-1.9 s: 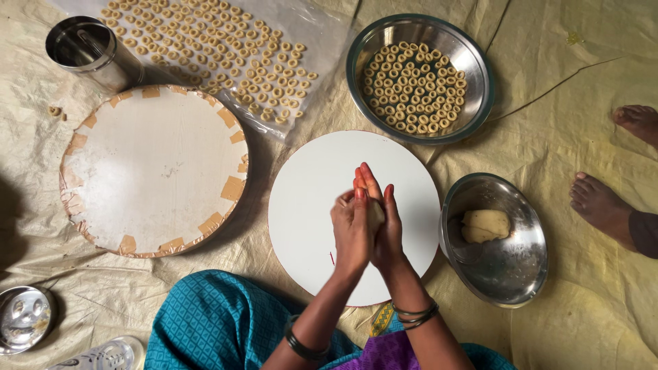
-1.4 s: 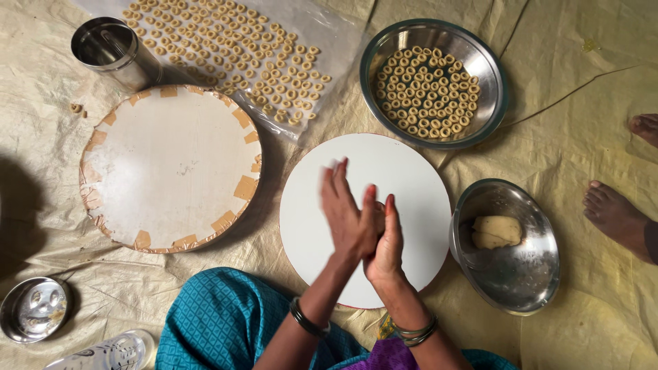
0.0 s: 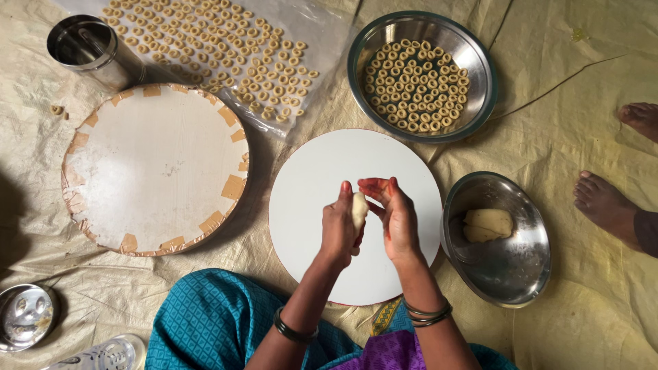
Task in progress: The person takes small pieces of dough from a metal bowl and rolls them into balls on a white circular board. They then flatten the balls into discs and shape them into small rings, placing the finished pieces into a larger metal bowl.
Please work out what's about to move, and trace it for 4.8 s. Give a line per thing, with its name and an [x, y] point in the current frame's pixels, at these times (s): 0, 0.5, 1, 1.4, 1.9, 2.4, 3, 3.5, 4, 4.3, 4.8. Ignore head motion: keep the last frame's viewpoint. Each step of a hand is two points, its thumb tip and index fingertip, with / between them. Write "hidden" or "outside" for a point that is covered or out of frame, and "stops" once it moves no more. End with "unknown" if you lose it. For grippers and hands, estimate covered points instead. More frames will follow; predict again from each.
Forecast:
small pale dough ball: [358, 211] [364, 199] [390, 206] [383, 222] [340, 213] [351, 210] [360, 212] [364, 217] [368, 221] [357, 191] [342, 210]
left hand: [343, 182]/[364, 215] [332, 185]/[354, 191] [337, 198]/[357, 194] [342, 205]/[368, 202] [309, 182]/[352, 184] [359, 180]/[366, 186] [346, 176]/[369, 194] [341, 166]/[314, 149] [346, 181]/[358, 175] [321, 180]/[347, 183] [315, 176]/[341, 197]
right hand: [395, 181]/[368, 184] [381, 183]/[361, 172] [408, 184]/[389, 176] [420, 176]/[381, 201] [397, 218]/[349, 188] [403, 187]/[389, 185] [405, 180]/[385, 171] [373, 195]/[349, 176] [388, 190]/[371, 208] [388, 197]/[361, 175] [414, 183]/[390, 176]

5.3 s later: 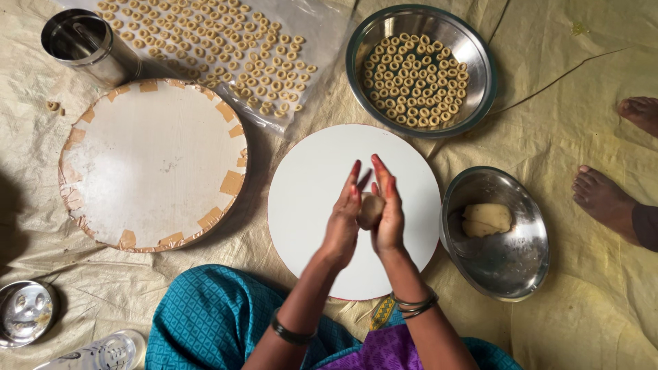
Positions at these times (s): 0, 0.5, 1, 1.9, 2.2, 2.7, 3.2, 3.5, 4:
small pale dough ball: [370, 211] [350, 203] [334, 197] [359, 215] [364, 207] [372, 196] [339, 197] [348, 207] [384, 199]
left hand: [351, 186]/[355, 164] [328, 182]/[339, 175] [305, 176]/[343, 177] [338, 175]/[320, 159] [349, 167]/[313, 143] [331, 179]/[345, 168] [329, 171]/[343, 179] [337, 170]/[351, 190] [339, 186]/[359, 184]
right hand: [396, 180]/[376, 159] [368, 191]/[350, 210] [378, 211]/[349, 172] [378, 183]/[344, 168] [374, 188]/[350, 193] [400, 171]/[366, 180] [411, 168]/[380, 178] [405, 171]/[379, 171] [389, 174]/[380, 184]

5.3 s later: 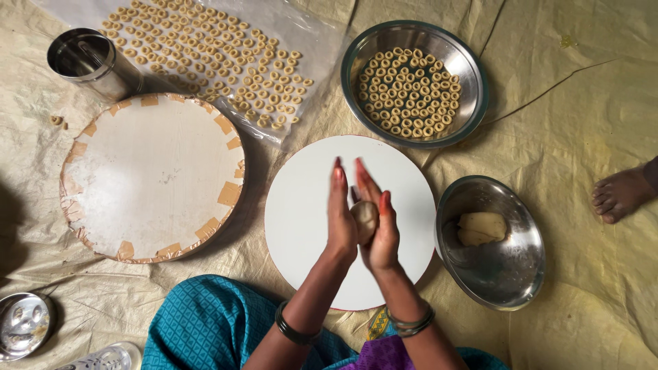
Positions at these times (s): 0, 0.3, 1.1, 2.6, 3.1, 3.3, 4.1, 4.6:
small pale dough ball: [364, 219] [354, 214] [335, 204] [339, 199] [357, 206] [359, 199] [349, 193] [340, 212]
left hand: [340, 174]/[338, 157] [331, 175]/[314, 157] [312, 172]/[335, 189] [328, 170]/[341, 162] [325, 169]/[359, 182] [307, 176]/[339, 168] [320, 181]/[342, 173] [313, 174]/[336, 200]
right hand: [393, 192]/[360, 166] [374, 195]/[351, 210] [418, 190]/[372, 168] [411, 179]/[359, 188] [394, 188]/[367, 164] [359, 197]/[352, 179] [400, 183]/[362, 170] [410, 175]/[372, 183]

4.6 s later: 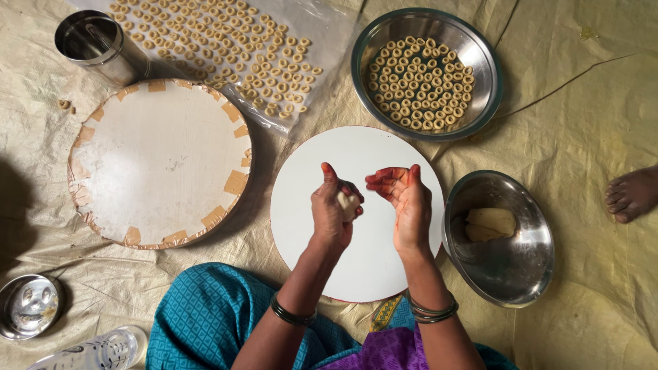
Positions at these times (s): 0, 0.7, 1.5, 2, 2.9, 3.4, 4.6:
small pale dough ball: [347, 205] [347, 199] [347, 193] [370, 207] [344, 193] [370, 192] [363, 211]
left hand: [322, 165]/[344, 192] [323, 156]/[310, 143] [319, 159]/[345, 178] [351, 171]/[366, 157] [318, 162]/[346, 172] [341, 176]/[344, 158] [330, 221]/[319, 193]
right hand: [420, 168]/[380, 175] [370, 193]/[352, 195] [418, 176]/[378, 155] [394, 184]/[377, 145] [417, 179]/[353, 174] [385, 175]/[368, 178] [344, 211]/[372, 185]

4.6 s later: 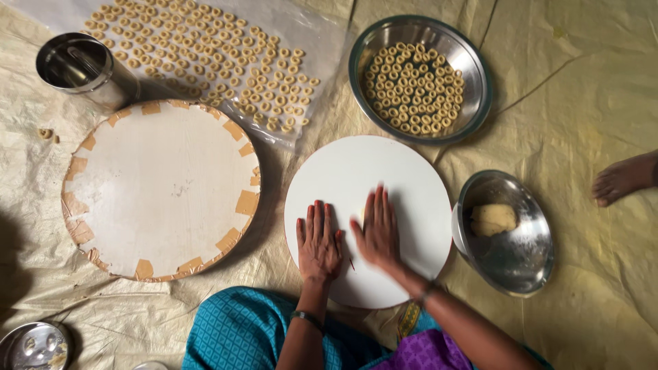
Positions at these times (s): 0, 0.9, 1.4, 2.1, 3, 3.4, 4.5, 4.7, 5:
small pale dough ball: [369, 216] [369, 192] [370, 180] [386, 194] hidden hidden [370, 223] [375, 192] [367, 221]
right hand: [351, 218]/[374, 190] [349, 244]/[367, 214] [357, 146]/[380, 125] [386, 177]/[382, 177] [353, 205]/[369, 175] [358, 201]/[384, 176] [353, 233]/[375, 203] [362, 160]/[389, 136] [351, 217]/[372, 190]

